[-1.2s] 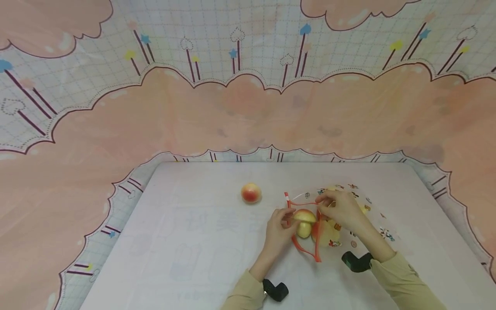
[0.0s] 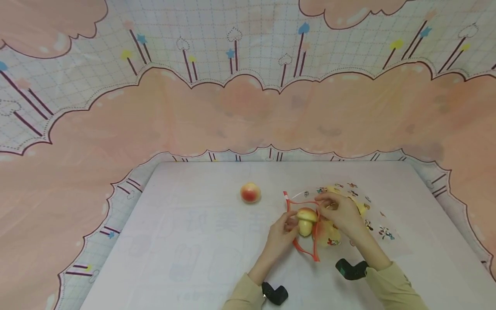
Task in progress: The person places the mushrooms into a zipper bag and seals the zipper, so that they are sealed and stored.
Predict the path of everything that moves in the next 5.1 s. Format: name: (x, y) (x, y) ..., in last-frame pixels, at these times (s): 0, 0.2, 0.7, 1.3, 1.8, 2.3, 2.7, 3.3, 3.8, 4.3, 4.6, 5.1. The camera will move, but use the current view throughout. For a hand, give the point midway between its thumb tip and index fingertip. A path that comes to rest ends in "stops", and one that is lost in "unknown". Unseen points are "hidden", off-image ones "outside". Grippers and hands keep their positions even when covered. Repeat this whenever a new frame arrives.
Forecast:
left hand: (294, 220) (294, 219) (295, 216) (298, 214) (293, 216) (276, 211) (261, 204) (243, 198) (235, 192) (231, 187) (235, 185) (242, 187)

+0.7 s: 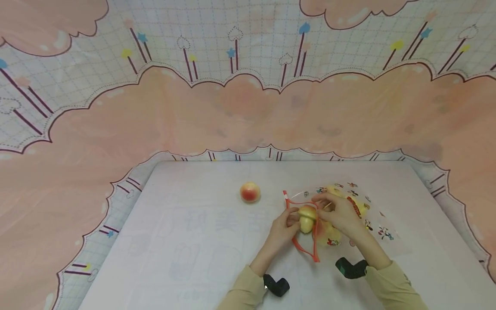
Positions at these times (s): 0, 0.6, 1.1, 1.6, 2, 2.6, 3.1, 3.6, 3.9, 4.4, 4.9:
left hand: (295, 216) (298, 214) (292, 216) (276, 210) (261, 203) (243, 197) (234, 192) (231, 186) (235, 185) (241, 186) (244, 189)

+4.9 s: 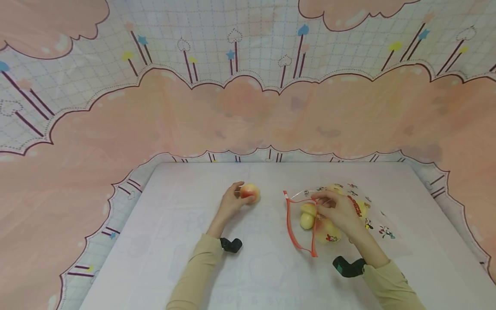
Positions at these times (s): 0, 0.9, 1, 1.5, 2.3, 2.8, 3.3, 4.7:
red-capped yellow toy mushroom: (250, 194) (249, 194) (249, 194) (250, 196) (251, 198) (256, 202) (266, 211) (296, 224)
left hand: (244, 190) (244, 191) (245, 191) (245, 193) (247, 196) (251, 199) (261, 209) (290, 224)

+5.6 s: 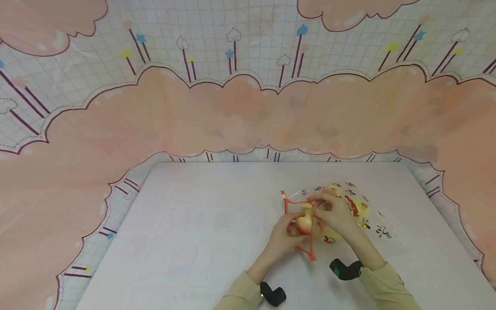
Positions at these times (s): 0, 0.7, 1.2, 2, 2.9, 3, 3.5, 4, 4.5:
red-capped yellow toy mushroom: (305, 225) (313, 230) (321, 232) (324, 233) hidden hidden hidden hidden hidden
left hand: (301, 225) (301, 229) (305, 231) (298, 227) (273, 207) (272, 206) (270, 202) stops
right hand: (305, 204) (304, 204) (305, 205) (305, 207) (300, 214) (300, 215) (302, 217) (307, 208) (305, 197)

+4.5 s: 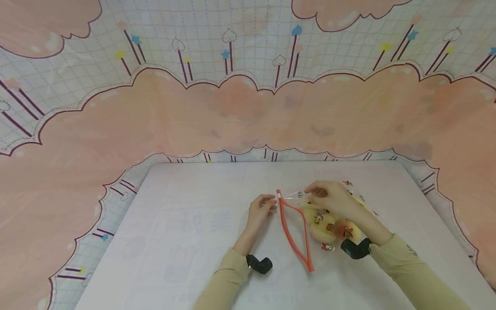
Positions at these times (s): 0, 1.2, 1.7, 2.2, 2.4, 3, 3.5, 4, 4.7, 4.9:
left hand: (269, 199) (273, 196) (274, 197) (275, 198) (275, 198) (275, 194) (277, 192) stops
right hand: (302, 196) (278, 185) (274, 189) (272, 190) (272, 191) (273, 187) (274, 185) stops

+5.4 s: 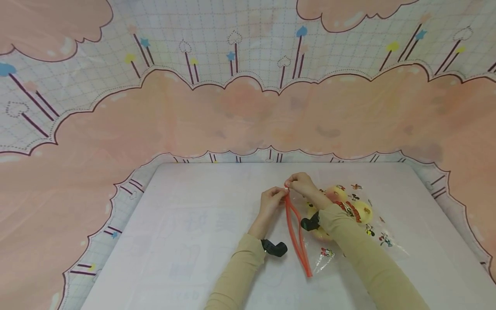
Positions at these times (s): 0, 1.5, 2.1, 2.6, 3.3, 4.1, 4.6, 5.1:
left hand: (283, 192) (284, 196) (284, 198) (284, 201) (285, 204) (285, 207) stops

